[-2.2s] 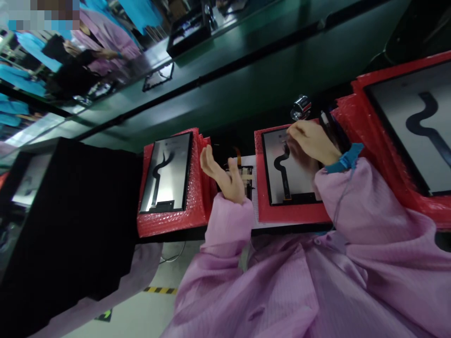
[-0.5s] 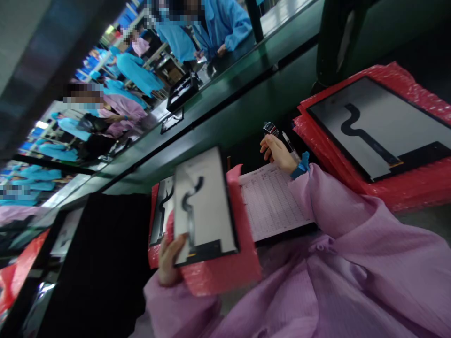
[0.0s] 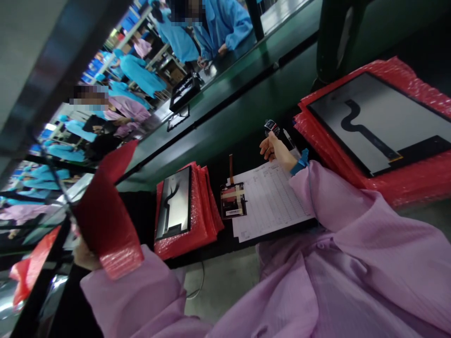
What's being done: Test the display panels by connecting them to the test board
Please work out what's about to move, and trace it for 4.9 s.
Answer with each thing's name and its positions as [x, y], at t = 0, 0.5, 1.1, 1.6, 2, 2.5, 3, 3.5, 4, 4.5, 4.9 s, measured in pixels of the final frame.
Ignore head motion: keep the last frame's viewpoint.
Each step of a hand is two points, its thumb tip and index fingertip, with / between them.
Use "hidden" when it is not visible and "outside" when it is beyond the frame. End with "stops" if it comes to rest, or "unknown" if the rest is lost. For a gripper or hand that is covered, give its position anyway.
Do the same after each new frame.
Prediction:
display panel on red bubble wrap: [187, 201] [168, 199] [172, 200] [172, 198] [172, 202] stops
right hand: [269, 126]/[262, 147] [264, 130]/[261, 149] [272, 141]/[267, 119] [272, 140]/[265, 122] [270, 144]/[267, 121] [272, 142]/[268, 121] [260, 189]/[262, 183] [268, 179]/[266, 178] [271, 175]/[269, 175] [272, 178]/[270, 176] [361, 186]/[367, 170]

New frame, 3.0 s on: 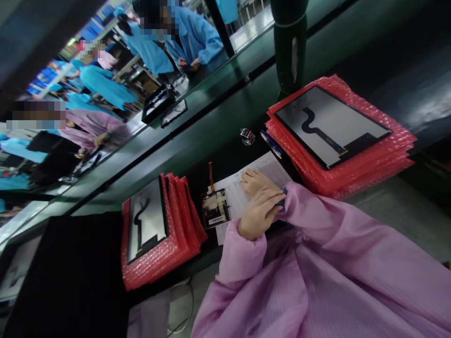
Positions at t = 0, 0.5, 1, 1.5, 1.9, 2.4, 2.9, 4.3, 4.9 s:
display panel on red bubble wrap: [330, 125] [330, 125] [330, 125] [330, 125] [329, 126] [313, 152] [258, 190] [256, 184] [255, 183]
blue pen: [271, 144] [271, 144] [271, 144] [271, 144] [271, 144] [271, 144] [271, 144] [269, 140] [269, 203]
left hand: [281, 205]/[285, 194] [282, 214]/[286, 210] [277, 208]/[275, 199] [278, 209]/[279, 203] [275, 215]/[279, 207] [295, 169]/[296, 172] [248, 209]/[246, 205] [250, 213]/[244, 202] [260, 228]/[265, 241]
right hand: [241, 192]/[242, 187] [247, 181]/[246, 181] [250, 178]/[248, 178] [251, 180]/[249, 178] [321, 177]/[324, 163] [293, 206]/[285, 206] [287, 194]/[283, 181] [268, 152]/[274, 146] [261, 205]/[266, 212]

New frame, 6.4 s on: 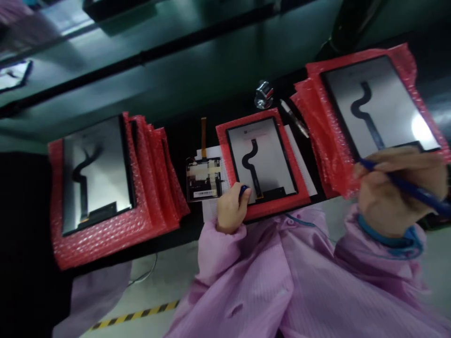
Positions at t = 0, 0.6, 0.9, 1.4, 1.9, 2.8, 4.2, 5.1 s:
blue pen: [407, 187] outside outside [330, 185] [286, 180] hidden [285, 125] [285, 125]
blue pen cap: [243, 191] [241, 192] [241, 192] [259, 204] [257, 201] hidden hidden hidden
test board's orange ribbon cable: [204, 134] [204, 134] [204, 134] [204, 134] [204, 134] [203, 128] [207, 133] [223, 156]
left hand: [249, 188]/[247, 191] [247, 188]/[245, 192] [247, 188]/[246, 192] [257, 209]/[266, 206] [255, 206]/[269, 198] [206, 146]/[203, 133] [207, 127]/[215, 140] [227, 155]/[229, 161]
right hand: [364, 170]/[373, 170] [410, 128]/[417, 143] [413, 128]/[427, 143] [304, 181]/[300, 196] [255, 189]/[248, 196] [266, 122]/[265, 112] [241, 156]/[232, 125] [234, 158]/[239, 164]

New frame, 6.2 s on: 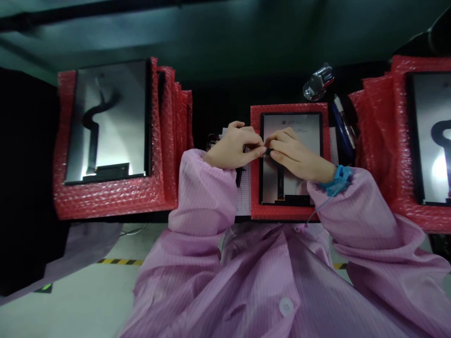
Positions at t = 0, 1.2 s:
test board's orange ribbon cable: [256, 146] [246, 140]
left hand: [263, 150]/[260, 156] [237, 155]/[237, 145]
right hand: [269, 152]/[267, 158] [283, 134]/[272, 146]

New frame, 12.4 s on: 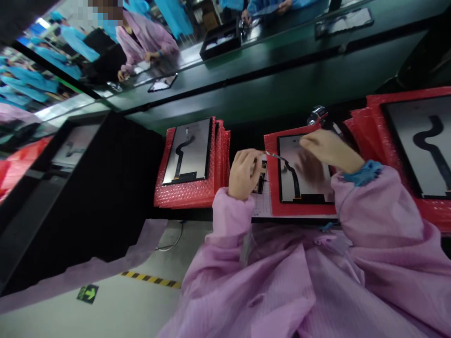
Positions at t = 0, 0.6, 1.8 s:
test board's orange ribbon cable: [260, 153] [271, 161] [254, 137]
left hand: [262, 161]/[266, 156] [271, 164]/[271, 169] [253, 153]/[250, 142]
right hand: [301, 143]/[303, 149] [281, 165]/[279, 168] [305, 135]/[303, 141]

